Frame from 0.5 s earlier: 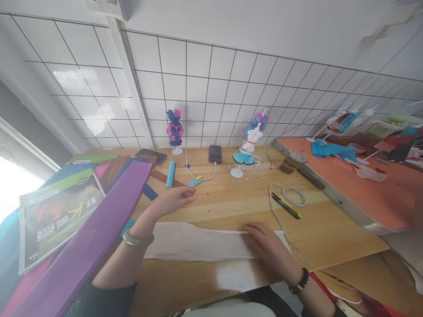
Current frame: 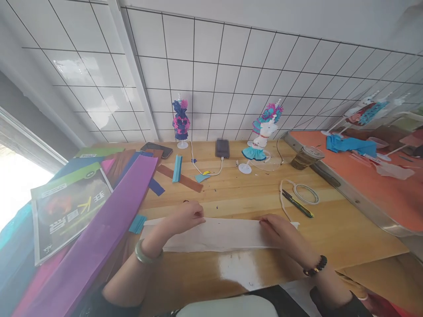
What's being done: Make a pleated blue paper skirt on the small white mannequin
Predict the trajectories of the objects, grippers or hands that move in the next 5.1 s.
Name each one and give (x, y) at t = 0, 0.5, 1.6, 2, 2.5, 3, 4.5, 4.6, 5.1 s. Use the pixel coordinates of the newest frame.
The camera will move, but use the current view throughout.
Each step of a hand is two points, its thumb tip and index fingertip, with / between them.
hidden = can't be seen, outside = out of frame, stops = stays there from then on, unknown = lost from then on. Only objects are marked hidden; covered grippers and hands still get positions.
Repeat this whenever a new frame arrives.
long pale pink paper strip: (217, 235) (212, 223) (211, 218) (210, 216) stops
left hand: (204, 218)/(200, 222) (190, 208)/(193, 203) (219, 228)/(224, 216) (221, 235)/(225, 216) (222, 236)/(224, 214) (221, 236)/(225, 214) (222, 236)/(225, 214) stops
right hand: (263, 222)/(261, 228) (265, 206)/(259, 205) (244, 239)/(239, 220) (253, 236)/(251, 215) (267, 236)/(265, 219) (281, 217)/(282, 207) (281, 224)/(271, 208) (281, 222)/(270, 208) (281, 225)/(270, 219)

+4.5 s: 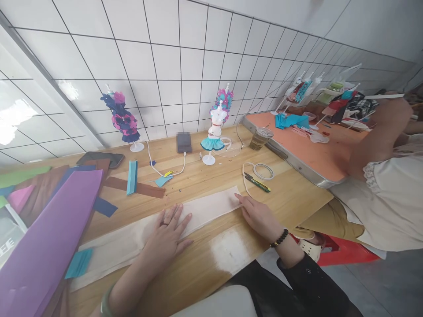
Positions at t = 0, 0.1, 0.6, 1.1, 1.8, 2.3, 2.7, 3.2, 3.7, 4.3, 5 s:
long pale pink paper strip: (178, 217) (178, 218) (177, 218) (174, 221) (172, 221) (172, 221) (172, 220) (172, 221) (173, 220) (171, 222) (176, 223)
left hand: (191, 240)/(191, 215) (191, 240)/(191, 215) (193, 239)/(190, 213) (208, 223)/(214, 212) (208, 209)/(208, 213) (207, 216)/(208, 219) (204, 220)/(207, 222) (208, 217)/(207, 221) (208, 217)/(208, 222) (207, 218)/(208, 222) (208, 228)/(209, 224)
right hand: (245, 208)/(235, 195) (244, 207)/(234, 196) (245, 209)/(235, 207) (239, 207)/(235, 207) (238, 202)/(238, 205) (231, 209)/(225, 209) (231, 211)/(226, 207) (224, 212)/(221, 211) (222, 216)/(217, 211) (236, 211)/(229, 208) (220, 230)/(214, 212)

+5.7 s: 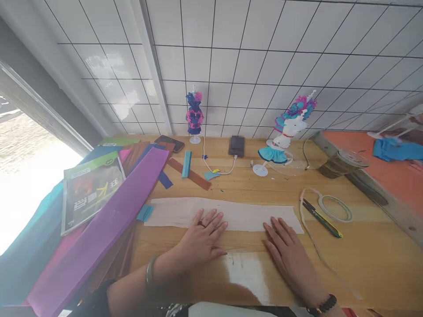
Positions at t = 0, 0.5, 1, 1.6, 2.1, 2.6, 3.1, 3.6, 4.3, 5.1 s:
left hand: (226, 254)/(228, 224) (225, 252)/(229, 226) (225, 249)/(228, 225) (249, 259)/(246, 228) (254, 252)/(255, 223) (251, 252)/(252, 225) (251, 252)/(253, 226) (251, 252)/(254, 226) (251, 251)/(251, 222) (211, 251)/(211, 216)
right hand: (266, 244)/(264, 226) (253, 242)/(252, 223) (269, 240)/(270, 223) (277, 239)/(275, 225) (277, 240)/(274, 225) (277, 240)/(275, 227) (279, 238)/(277, 227) (270, 236)/(270, 218) (262, 236)/(267, 216) (276, 239)/(276, 216)

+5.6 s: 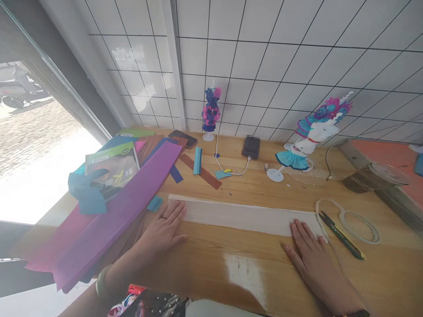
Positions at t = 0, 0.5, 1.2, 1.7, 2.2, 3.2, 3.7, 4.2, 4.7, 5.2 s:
roll of white double-sided tape: (359, 226) (359, 226) (359, 226) (359, 222) outside (307, 242) (287, 250) (270, 268) (253, 251) (258, 248)
left hand: (187, 238)/(188, 209) (199, 213)/(200, 208) (195, 212)/(198, 199) (196, 212)/(199, 200) unknown
right hand: (288, 248)/(291, 226) (287, 246)/(290, 225) (311, 243)/(310, 228) (346, 218)/(345, 225) (416, 243)/(410, 246) (299, 266)/(296, 264) (280, 269)/(279, 265) (267, 269)/(263, 261) (249, 249)/(242, 242) (254, 245)/(247, 240)

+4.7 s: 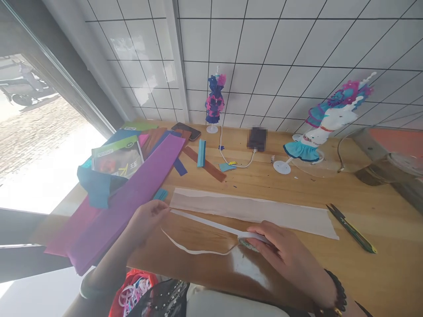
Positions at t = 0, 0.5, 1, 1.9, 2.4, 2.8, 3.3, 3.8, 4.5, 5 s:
roll of white double-sided tape: (258, 242) (262, 239) (258, 231) (258, 228) (258, 229) (259, 231) (264, 231) (268, 230) (271, 235) (272, 238)
left hand: (171, 207)/(168, 212) (164, 211)/(161, 217) (169, 204)/(167, 208) (169, 203)/(164, 208) (169, 202)/(165, 207) (168, 203)/(163, 202) (167, 204)/(168, 201) (180, 209)/(184, 213) (209, 204)/(210, 211) (228, 214)/(220, 214)
right hand: (254, 241)/(247, 234) (259, 236)/(252, 232) (255, 231)/(249, 226) (256, 227)/(255, 226) (254, 228)/(254, 227) (256, 230)/(255, 228) (257, 230)/(252, 226) (258, 230)/(255, 226) (261, 231)/(255, 228) (264, 237)/(255, 231)

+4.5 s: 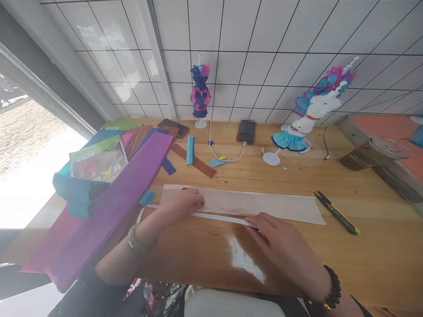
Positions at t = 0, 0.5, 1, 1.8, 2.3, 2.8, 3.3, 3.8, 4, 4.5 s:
roll of white double-sided tape: (260, 231) (261, 235) (273, 234) (277, 231) (279, 230) (283, 236) (285, 234) (291, 237) (292, 237) (286, 234)
left hand: (199, 203)/(201, 209) (219, 211)/(211, 211) (231, 210)/(229, 215) (237, 208)/(229, 214) (236, 212)/(224, 217) (236, 210)/(226, 215) (238, 209)/(227, 213) (236, 205)/(226, 210) (232, 206)/(228, 211) (234, 207)/(233, 213)
right hand: (251, 227)/(246, 224) (254, 233)/(246, 227) (262, 232)/(255, 223) (265, 218)/(265, 224) (269, 215)/(267, 219) (268, 213)/(266, 220) (262, 212)/(265, 219) (266, 216)/(270, 225) (267, 216)/(270, 224) (263, 213)/(266, 219)

